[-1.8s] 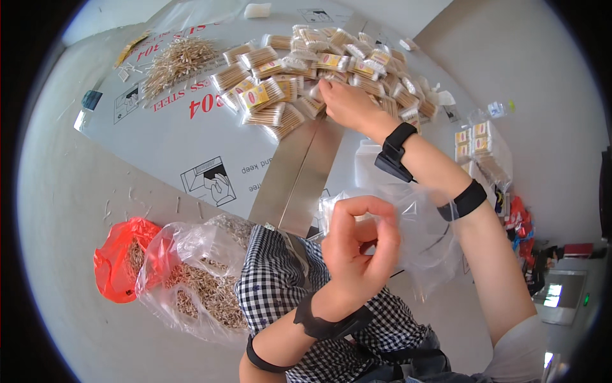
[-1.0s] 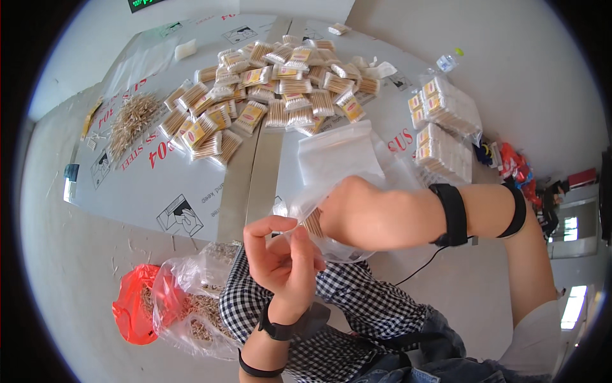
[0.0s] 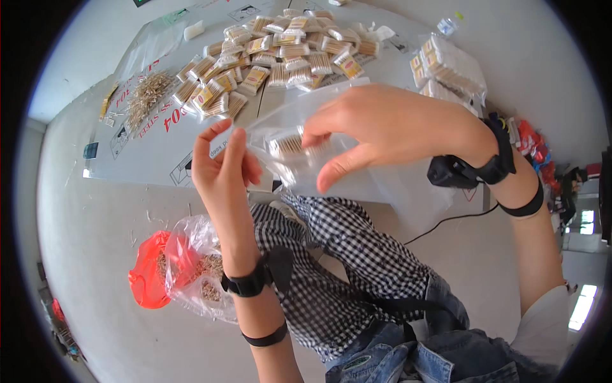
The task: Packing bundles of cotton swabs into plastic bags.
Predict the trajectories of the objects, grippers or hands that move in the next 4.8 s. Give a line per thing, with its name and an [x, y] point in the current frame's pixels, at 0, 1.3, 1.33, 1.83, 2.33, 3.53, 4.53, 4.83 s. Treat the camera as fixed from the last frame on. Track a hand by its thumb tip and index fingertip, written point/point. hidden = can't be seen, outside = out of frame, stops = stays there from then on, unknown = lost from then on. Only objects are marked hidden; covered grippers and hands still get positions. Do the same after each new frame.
clear zip bag: [298, 144] [296, 165] [291, 166] [291, 165] [294, 183] [297, 186] [303, 184] [313, 175]
left hand: [237, 130]/[233, 122] [319, 155]/[320, 143] [318, 153]/[318, 141] [292, 208]/[290, 191] [283, 192]/[282, 177] [295, 181]/[283, 167] [313, 186]/[300, 182] [300, 180]/[297, 179]
right hand: [329, 155]/[326, 148] [331, 158]/[324, 151] [329, 159]/[322, 153] [196, 237]/[198, 218] [265, 181]/[248, 163] [327, 146]/[322, 119] [338, 141]/[332, 122] [302, 235]/[304, 199]

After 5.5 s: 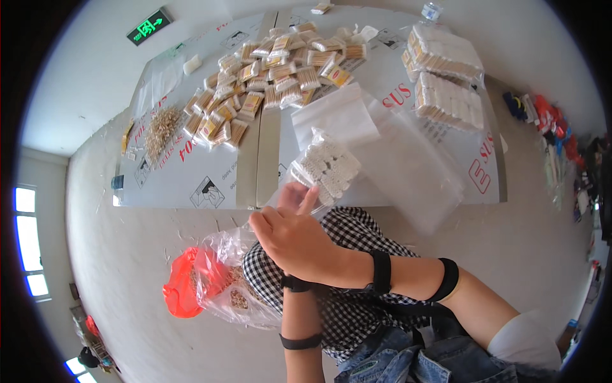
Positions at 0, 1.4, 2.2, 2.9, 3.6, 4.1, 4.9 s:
clear zip bag: [311, 182] [315, 183] [307, 200] [310, 178] [307, 189] [293, 188] [300, 189]
cotton swab pack: hidden [321, 67] [301, 184] hidden hidden hidden hidden
cotton swab pack: [286, 85] [286, 85] [286, 85] [291, 83] [324, 171] [320, 175] [315, 178]
left hand: [324, 187]/[313, 183] [293, 205]/[275, 196] [311, 192]/[296, 178] [320, 223]/[297, 216] [298, 211]/[281, 212] [312, 182]/[301, 181] [341, 178]/[320, 196]
right hand: [270, 227]/[268, 221] [332, 88]/[333, 76] [319, 175]/[316, 169] [285, 95]/[282, 83] [354, 142]/[348, 134] [341, 194]/[333, 180] [330, 189]/[314, 184]

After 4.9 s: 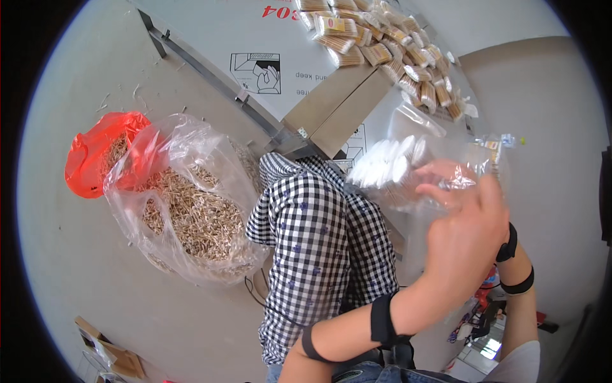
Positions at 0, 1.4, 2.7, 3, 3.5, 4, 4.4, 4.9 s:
clear zip bag: [416, 172] [426, 180] [423, 175] [428, 175] [432, 175] [424, 176] [417, 175] [415, 175]
cotton swab pack: [409, 86] [409, 86] [409, 86] [414, 80] [429, 81] [464, 189] [424, 178] [421, 183]
left hand: [488, 208]/[471, 206] [459, 227]/[449, 232] [460, 212]/[452, 227] [453, 220]/[448, 235] [449, 214]/[447, 230] [453, 211]/[450, 226] [462, 208]/[458, 226] [461, 209]/[457, 227]
right hand: [431, 195]/[425, 179] [418, 201]/[415, 173] [514, 125]/[505, 118] [414, 94]/[416, 68] [434, 86]/[431, 72] [477, 204]/[477, 179] [442, 206]/[442, 190] [436, 181]/[433, 161]

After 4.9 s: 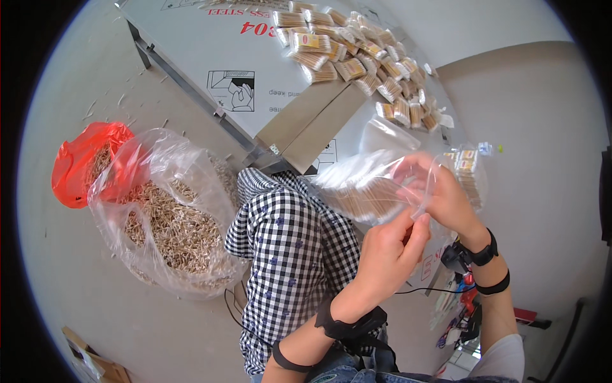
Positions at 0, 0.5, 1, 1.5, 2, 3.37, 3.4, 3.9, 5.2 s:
clear zip bag: [378, 187] [374, 185] [396, 186] [400, 189] [390, 186] [416, 188] [411, 186] [397, 189] [374, 184]
cotton swab pack: [402, 112] [402, 112] [389, 111] [452, 207] [388, 173] [408, 184] [403, 185] [399, 185] hidden
cotton swab pack: [430, 121] [430, 121] [430, 121] [430, 121] [430, 121] [427, 130] [419, 128] [438, 209] [391, 186]
left hand: [425, 218]/[422, 235] [402, 219]/[404, 237] [405, 224]/[404, 242] [397, 215]/[398, 236] [404, 216]/[405, 235] [390, 224]/[389, 243] [393, 225]/[391, 244] [400, 225]/[401, 244] [442, 211]/[420, 227]
right hand: [400, 191]/[396, 172] [405, 176]/[405, 167] [385, 121]/[387, 102] [465, 207]/[467, 179] [407, 200]/[396, 168] [423, 116]/[430, 113] [417, 119]/[426, 116] [449, 208]/[450, 176] [405, 194]/[405, 181]

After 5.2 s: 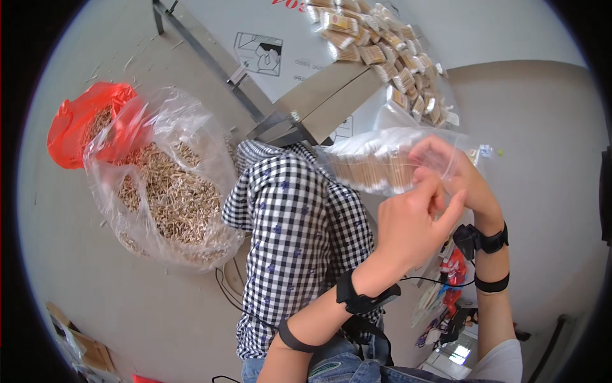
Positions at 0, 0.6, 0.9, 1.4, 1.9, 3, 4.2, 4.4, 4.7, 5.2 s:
clear zip bag: [392, 161] [404, 163] [408, 163] [418, 165] [427, 168] [408, 168] [414, 164] [417, 160] [413, 160] [413, 164]
cotton swab pack: [384, 72] [378, 76] [376, 80] [363, 98] [378, 87] [397, 173] hidden hidden hidden hidden
cotton swab pack: [433, 110] [433, 110] [433, 110] [433, 110] [433, 110] [433, 110] [447, 165] [445, 157] [440, 170] [429, 173]
left hand: [455, 192]/[434, 207] [432, 206]/[416, 215] [442, 213]/[416, 226] [414, 192]/[411, 205] [422, 195]/[418, 210] [414, 185]/[407, 216] [414, 190]/[411, 214] [428, 189]/[426, 214] [418, 188]/[415, 214] [420, 184]/[416, 214]
right hand: [420, 174]/[421, 162] [375, 85]/[379, 68] [372, 92]/[375, 72] [393, 86]/[392, 81] [380, 100]/[383, 82] [408, 182]/[411, 164] [448, 184]/[451, 171] [430, 191]/[432, 180] [431, 209]/[428, 175] [426, 174]/[429, 164]

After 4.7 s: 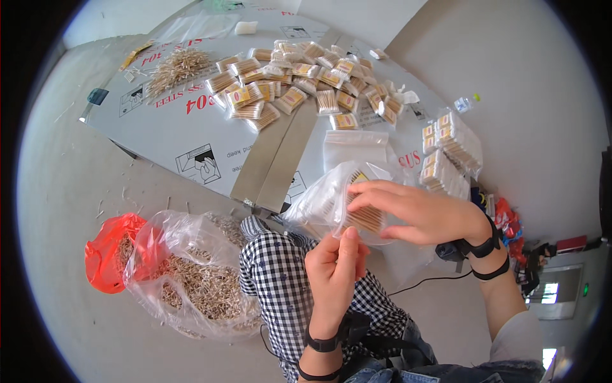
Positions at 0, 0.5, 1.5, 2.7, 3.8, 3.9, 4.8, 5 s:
clear zip bag: [335, 203] [340, 203] [346, 200] [360, 209] [338, 205] [342, 204] [355, 192] [349, 193]
cotton swab pack: [363, 199] [359, 204] [362, 183] [375, 194] hidden hidden hidden hidden
cotton swab pack: [387, 112] [387, 112] [387, 112] [387, 112] [375, 112] [382, 109] [366, 173] [354, 181]
left hand: [348, 227]/[362, 247] [345, 225]/[363, 248] [336, 227]/[350, 251] [325, 240]/[330, 254] [342, 226]/[346, 217] [347, 229]/[352, 216] [358, 222]/[361, 213] [336, 219]/[349, 200]
right hand: [382, 232]/[358, 207] [364, 201]/[364, 190] [376, 194]/[374, 166] [403, 213]/[401, 206] [380, 121]/[380, 113] [386, 119]/[387, 115] [371, 181]/[385, 172] [375, 199]/[381, 204]

